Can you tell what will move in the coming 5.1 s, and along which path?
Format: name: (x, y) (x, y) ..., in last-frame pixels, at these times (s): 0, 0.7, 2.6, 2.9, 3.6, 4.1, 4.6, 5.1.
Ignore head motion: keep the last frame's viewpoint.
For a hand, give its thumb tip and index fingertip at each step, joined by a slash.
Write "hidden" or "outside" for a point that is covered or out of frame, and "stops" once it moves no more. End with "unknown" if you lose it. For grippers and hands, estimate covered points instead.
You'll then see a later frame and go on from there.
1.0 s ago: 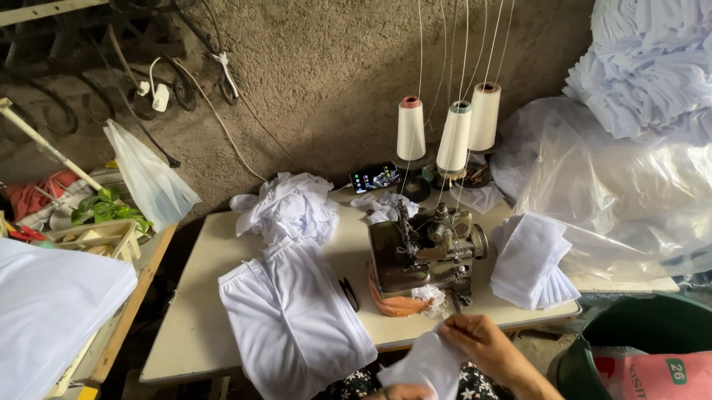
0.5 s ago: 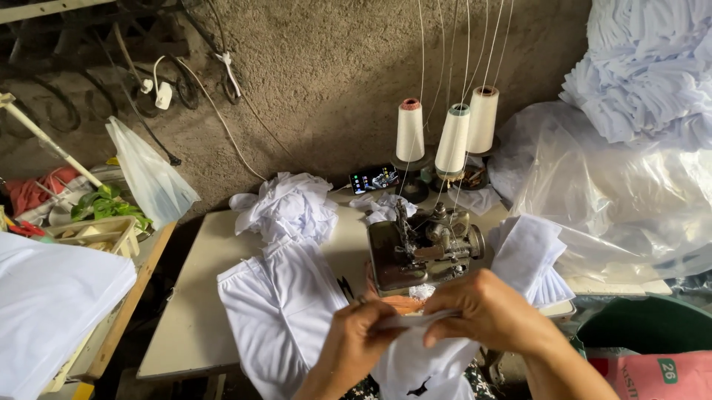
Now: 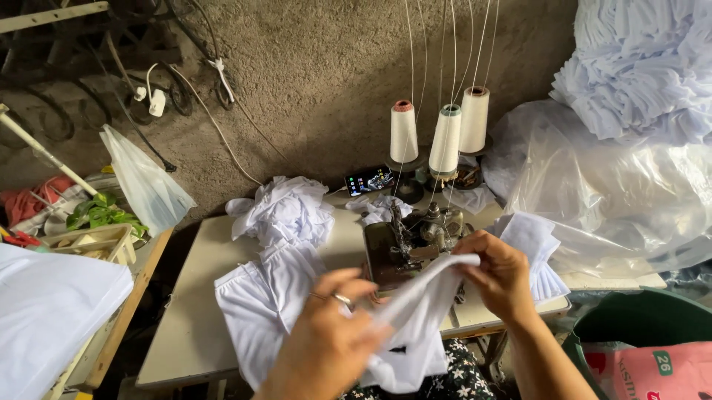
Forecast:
white fabric garment piece with small black logo: (418, 322) (408, 339) (398, 322) (408, 335) (415, 334) (413, 324) (409, 319) (409, 311)
left hand: (387, 333)/(374, 329) (432, 285)/(417, 284) (406, 268)/(402, 266) (402, 294)/(403, 266) (401, 284)/(409, 263) (413, 281)/(411, 266) (414, 286)/(413, 276) (411, 285)/(407, 271)
right hand: (449, 267)/(452, 261) (437, 278)/(430, 274) (414, 377)/(415, 379) (424, 377)/(417, 378) (435, 362)/(433, 365) (428, 354)/(428, 357) (419, 327)/(424, 326) (417, 305)/(421, 303)

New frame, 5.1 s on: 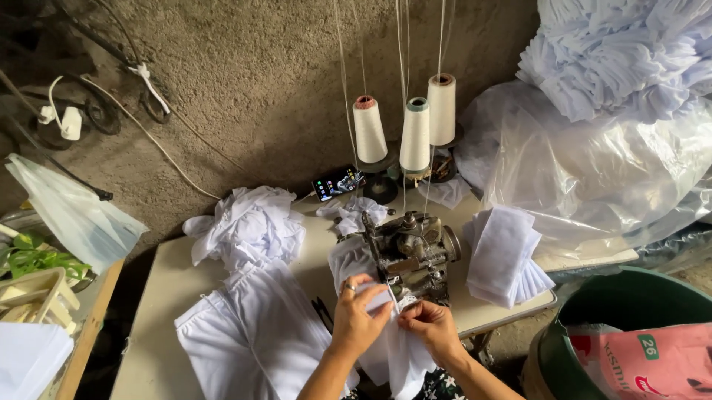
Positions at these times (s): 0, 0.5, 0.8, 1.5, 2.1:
white fabric garment piece with small black logo: (392, 331) (378, 315) (370, 294) (384, 311) (386, 309)
left hand: (391, 304)/(385, 288) (387, 287)/(353, 248) (394, 323)/(383, 316) (377, 361)/(368, 372) (443, 366)/(438, 365)
right hand: (399, 321)/(404, 319) (396, 310)/(405, 301) (399, 324)/(401, 323) (454, 354)/(452, 344) (452, 374)/(450, 345)

